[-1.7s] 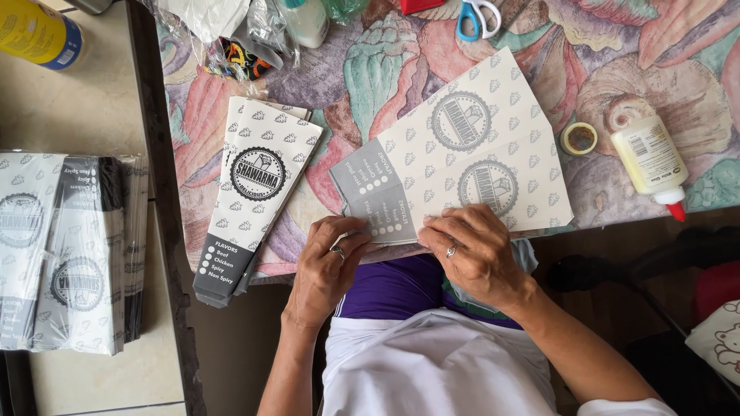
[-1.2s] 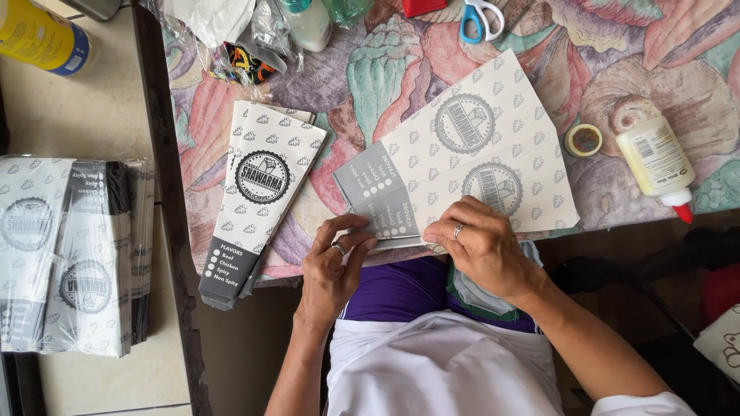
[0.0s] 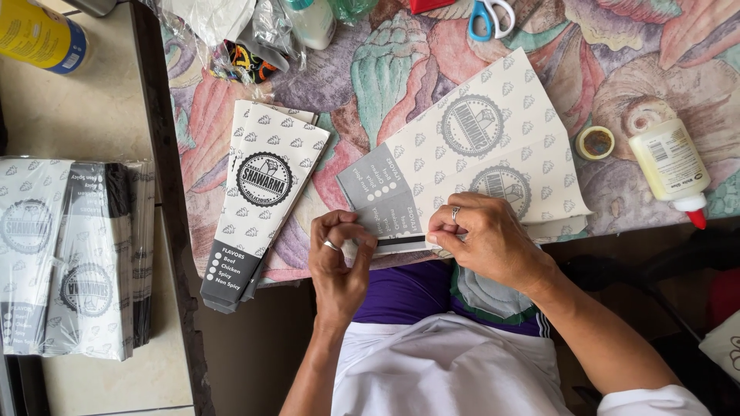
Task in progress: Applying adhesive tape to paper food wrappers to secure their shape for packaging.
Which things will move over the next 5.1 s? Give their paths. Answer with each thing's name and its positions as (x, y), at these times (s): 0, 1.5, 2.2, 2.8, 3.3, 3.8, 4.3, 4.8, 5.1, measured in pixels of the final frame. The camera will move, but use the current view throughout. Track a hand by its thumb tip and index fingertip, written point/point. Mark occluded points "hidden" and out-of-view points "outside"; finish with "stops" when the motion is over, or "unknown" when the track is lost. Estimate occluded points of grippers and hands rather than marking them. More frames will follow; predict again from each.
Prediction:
small roll of tape: (595, 143) (595, 143) (595, 143) (595, 143) (595, 143) (597, 141) (587, 224) (595, 227) (493, 237)
left hand: (370, 236)/(369, 239) (401, 259)/(478, 239) (410, 258)/(486, 235) (410, 254)/(485, 236) (400, 257)/(485, 234) (411, 259)/(484, 234) (401, 264)/(483, 235) (400, 259)/(481, 232) (410, 264)/(446, 241)
right hand: (434, 232)/(434, 234) (512, 225)/(521, 229) (503, 228)/(518, 224) (526, 225)/(554, 222) (563, 215)/(576, 211) (580, 153)/(601, 145) (580, 240)/(589, 220) (587, 235)/(595, 219) (483, 252)/(484, 229)

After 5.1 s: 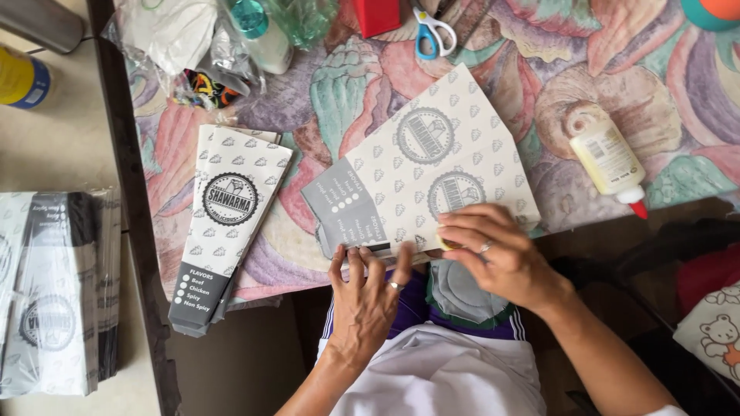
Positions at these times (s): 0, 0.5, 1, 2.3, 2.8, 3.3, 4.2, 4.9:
small roll of tape: (451, 238) (433, 240) (381, 242) (290, 234) (283, 237) stops
left hand: (376, 271)/(406, 246) (409, 265)/(390, 238) (412, 263)/(397, 239) (293, 250)/(296, 237) (332, 256)/(333, 267) (376, 273)/(376, 261) (395, 261)/(381, 230) (401, 254)/(380, 220)
right hand: (443, 253)/(439, 231) (422, 261)/(424, 214) (427, 249)/(423, 238) (427, 253)/(425, 239) (427, 242)/(423, 234) (425, 235)/(426, 238) (404, 213)/(411, 225) (392, 114)/(398, 109)

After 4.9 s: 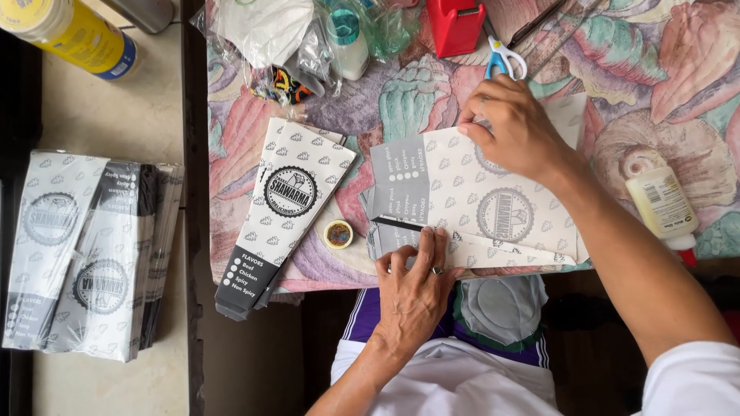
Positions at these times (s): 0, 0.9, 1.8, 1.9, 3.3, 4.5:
printed shawarma paper wrapper: (486, 187) (491, 209) (494, 211) (495, 210) (492, 215) (484, 221)
left hand: (459, 266)/(441, 230) (393, 227)/(402, 221) (394, 221)/(406, 220) (395, 221)/(407, 220) (425, 228)/(431, 230) (425, 222)/(422, 219)
right hand: (461, 130)/(469, 126) (459, 234)/(461, 235) (551, 250)/(546, 253) (553, 250)/(548, 252) (557, 256)/(537, 249) (343, 258)/(329, 249)

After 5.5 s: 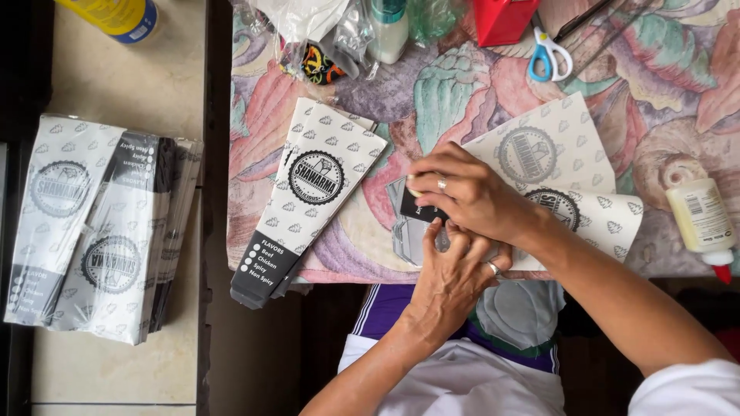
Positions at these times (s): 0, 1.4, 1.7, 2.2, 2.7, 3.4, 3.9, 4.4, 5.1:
printed shawarma paper wrapper: (532, 215) (538, 213) (539, 213) (541, 213) (531, 214) (524, 214) (514, 211) (519, 213) (519, 219)
small roll of tape: (414, 186) (651, 188) (651, 188) (651, 188) (644, 188) (565, 174) (466, 200) (492, 193) (502, 182)
left hand: (495, 280)/(498, 256) (422, 220)/(428, 212) (421, 219)/(440, 209) (433, 234)/(443, 230) (456, 258)/(510, 237) (457, 263)/(506, 235) (457, 270)/(502, 239) (467, 270)/(502, 240) (466, 272)/(505, 243)
right hand: (415, 195)/(413, 190) (582, 256)/(577, 255) (589, 257)/(592, 257) (593, 260)/(591, 259) (626, 207)/(633, 187) (557, 190)/(559, 172) (466, 212)/(456, 195) (493, 207)/(482, 197) (499, 198)/(492, 190)

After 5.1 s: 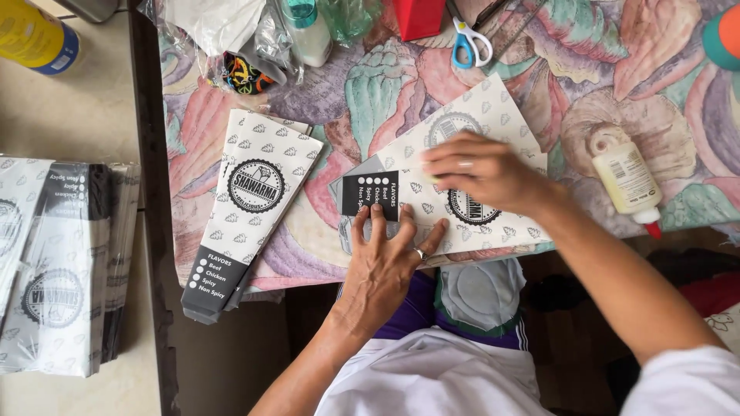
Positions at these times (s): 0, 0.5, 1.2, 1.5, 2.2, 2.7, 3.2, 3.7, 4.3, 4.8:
printed shawarma paper wrapper: (453, 200) (455, 200) (446, 194) (286, 182) (255, 199) stops
small roll of tape: (432, 166) (458, 168) (560, 157) (561, 157) stops
printed shawarma paper wrapper: (458, 127) (458, 127) (458, 127) (458, 127) (458, 127) (458, 127) (455, 176) stops
left hand: (414, 258)/(445, 225) (440, 264)/(442, 223) (404, 217)/(452, 215) (221, 239)/(225, 211) (255, 262)/(222, 232) (292, 244)/(257, 221) (372, 259)/(345, 211) (374, 256)/(354, 213) (376, 258)/(358, 236) (376, 256)/(359, 237)
right hand: (434, 183)/(426, 175) (456, 184)/(447, 175) (551, 165)/(558, 144) (553, 164)/(559, 144) (493, 241)/(489, 229) (471, 243)/(470, 241) (531, 253)/(561, 206) (541, 243)/(556, 222) (540, 240)/(553, 223) (533, 240)/(561, 213)

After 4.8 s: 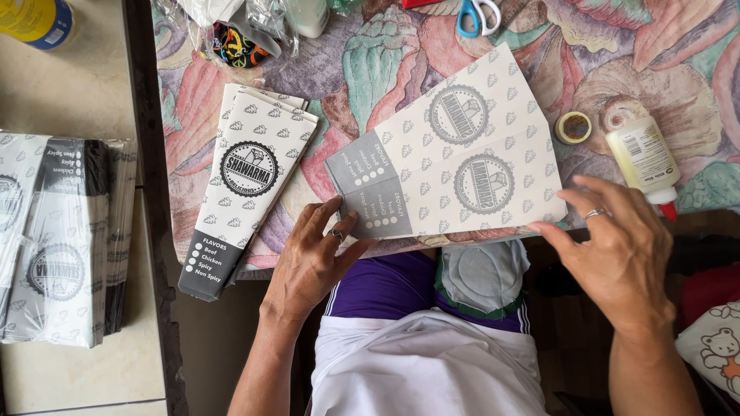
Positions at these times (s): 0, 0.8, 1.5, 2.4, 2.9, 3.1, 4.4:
right hand: (536, 224)/(566, 194) (434, 229)/(433, 222) (431, 228)/(431, 221) stops

